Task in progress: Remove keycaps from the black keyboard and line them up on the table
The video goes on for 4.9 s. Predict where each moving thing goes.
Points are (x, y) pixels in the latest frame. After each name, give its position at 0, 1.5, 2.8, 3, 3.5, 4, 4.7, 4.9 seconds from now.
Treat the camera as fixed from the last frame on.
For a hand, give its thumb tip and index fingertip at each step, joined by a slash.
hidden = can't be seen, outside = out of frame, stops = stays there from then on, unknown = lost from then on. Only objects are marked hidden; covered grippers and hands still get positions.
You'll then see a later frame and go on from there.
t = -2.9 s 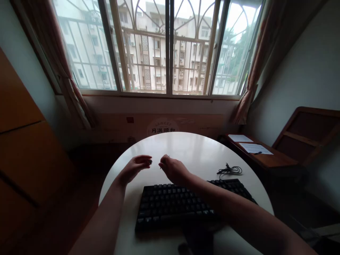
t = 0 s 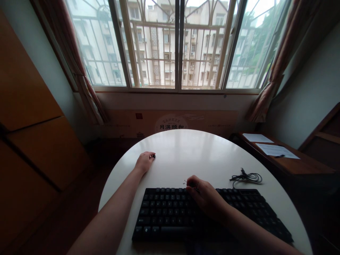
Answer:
wire keycap puller: (192, 187) (192, 187) (193, 179) (174, 179) (165, 177) (160, 185) (177, 166) (177, 165)
left hand: (153, 158)/(156, 155) (167, 181)/(157, 188) (161, 178)/(153, 181) (165, 178)/(156, 182) (159, 188)/(155, 188) (156, 191)/(154, 186) (165, 174)/(168, 172) (168, 177)/(170, 174)
right hand: (188, 188)/(188, 189) (188, 189)/(187, 189) (189, 179)/(189, 183) (167, 182)/(171, 186) (162, 175)/(163, 181) (156, 189)/(157, 189) (177, 158)/(176, 165) (176, 158)/(176, 165)

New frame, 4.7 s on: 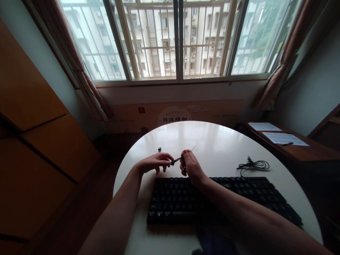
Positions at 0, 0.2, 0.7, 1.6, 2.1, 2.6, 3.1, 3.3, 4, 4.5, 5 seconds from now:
black keycap: (172, 163) (175, 161) (174, 164) (172, 163) (173, 162) (158, 144) (161, 140) (164, 142) (163, 146) stops
left hand: (171, 165)/(174, 162) (175, 167)/(177, 164) (174, 170)/(175, 167) (170, 165)/(173, 162) (171, 163)/(173, 161) (158, 144)/(161, 145) (161, 142)/(162, 141) (164, 145)/(166, 142) (165, 150)/(168, 145) (163, 150)/(166, 146) (162, 150)/(165, 145)
right hand: (183, 149)/(183, 156) (182, 149)/(182, 156) (179, 153)/(178, 160) (178, 154)/(177, 159) (180, 153)/(179, 158) (180, 153)/(179, 159) (178, 153)/(178, 159) stops

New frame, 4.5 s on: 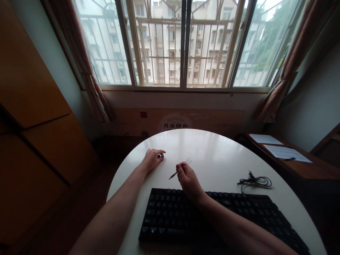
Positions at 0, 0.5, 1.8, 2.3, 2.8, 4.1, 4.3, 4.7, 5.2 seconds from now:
wire keycap puller: (180, 170) (179, 170) (179, 170) (179, 175) (176, 178) (171, 186) (174, 182) (182, 174) (182, 170)
left hand: (162, 158)/(166, 153) (161, 158)/(165, 153) (159, 158)/(160, 155) (171, 157)/(165, 165) (173, 184)/(166, 185) (168, 191)/(165, 187) (168, 191)/(165, 187) (169, 190)/(168, 187) (172, 179)/(174, 179)
right hand: (177, 165)/(176, 172) (177, 165)/(176, 172) (177, 166)/(177, 172) (176, 168)/(176, 176) (173, 175)/(172, 181) (167, 186)/(168, 192) (170, 182)/(170, 189) (180, 166)/(180, 175) (180, 162)/(180, 172)

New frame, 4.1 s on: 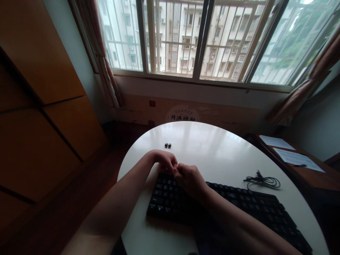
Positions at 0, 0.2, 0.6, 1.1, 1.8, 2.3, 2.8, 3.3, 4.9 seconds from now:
wire keycap puller: (178, 171) (182, 169) (190, 162) (190, 159) (188, 159) (188, 161) stops
black keycap: hidden hidden (179, 168) (182, 162) (165, 130) (174, 142) (173, 144) (173, 144) hidden
left hand: (174, 176)/(171, 172) (174, 176)/(172, 172) (175, 175)/(174, 173) (179, 166)/(181, 167) (166, 127)/(167, 131) (175, 144)/(177, 142) (173, 146)/(177, 143) (172, 146)/(176, 143) unknown
right hand: (175, 171)/(174, 177) (177, 168)/(176, 174) (188, 154)/(188, 163) (188, 151)/(187, 161) (187, 151)/(187, 160) (186, 153)/(184, 161) (185, 154)/(184, 162) (185, 154)/(184, 163) (186, 154)/(185, 165)

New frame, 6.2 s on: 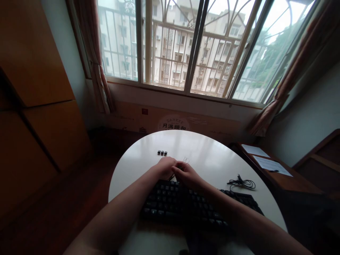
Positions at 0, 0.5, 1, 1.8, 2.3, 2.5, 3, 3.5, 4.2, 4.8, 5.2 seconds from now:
wire keycap puller: (177, 171) (185, 171) (184, 173) (182, 175) (194, 166) (195, 166) (196, 165) (192, 167) (192, 167) stops
black keycap: hidden hidden hidden hidden (183, 167) (185, 165) (179, 159) (173, 152) (165, 145) (172, 143) (170, 150)
left hand: (176, 171)/(174, 171) (181, 170)/(174, 173) (180, 170)/(174, 173) (178, 171)/(174, 173) (184, 160)/(181, 171) (186, 165)/(184, 169) (182, 160)/(184, 161) (177, 153)/(175, 154) (166, 144)/(166, 145) (172, 146)/(173, 144) (169, 152)/(170, 151)
right hand: (172, 168)/(174, 172) (182, 173)/(180, 173) (181, 173)/(179, 175) (180, 177)/(179, 178) (193, 163)/(191, 165) (192, 165)/(189, 165) (194, 163)/(191, 165) (190, 165)/(188, 168) (189, 165)/(187, 168) (188, 166)/(186, 168) (187, 167)/(185, 170)

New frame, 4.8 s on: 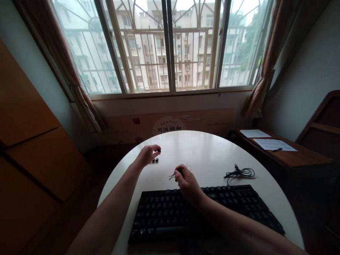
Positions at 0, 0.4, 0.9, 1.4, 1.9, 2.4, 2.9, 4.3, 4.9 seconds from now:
wire keycap puller: (180, 173) (178, 174) (179, 174) (179, 174) (179, 174) (179, 174) (179, 174) (176, 180) (173, 185)
black keycap: (159, 150) (160, 157) (160, 160) (160, 159) (159, 159) (160, 159) (160, 159) (157, 163) (157, 163)
left hand: (160, 153)/(161, 150) (160, 159)/(162, 158) (160, 161)/(163, 158) (160, 161)/(162, 159) (160, 161)/(162, 159) (160, 162)/(162, 159) (160, 162)/(162, 159) (165, 194)/(166, 191) (164, 196)/(165, 192)
right hand: (176, 172)/(175, 175) (175, 173)/(174, 176) (174, 174)/(174, 176) (174, 173)/(174, 177) (175, 174)/(174, 177) (175, 174)/(174, 176) (174, 173)/(174, 177) (171, 178)/(173, 182) (167, 188)/(170, 189)

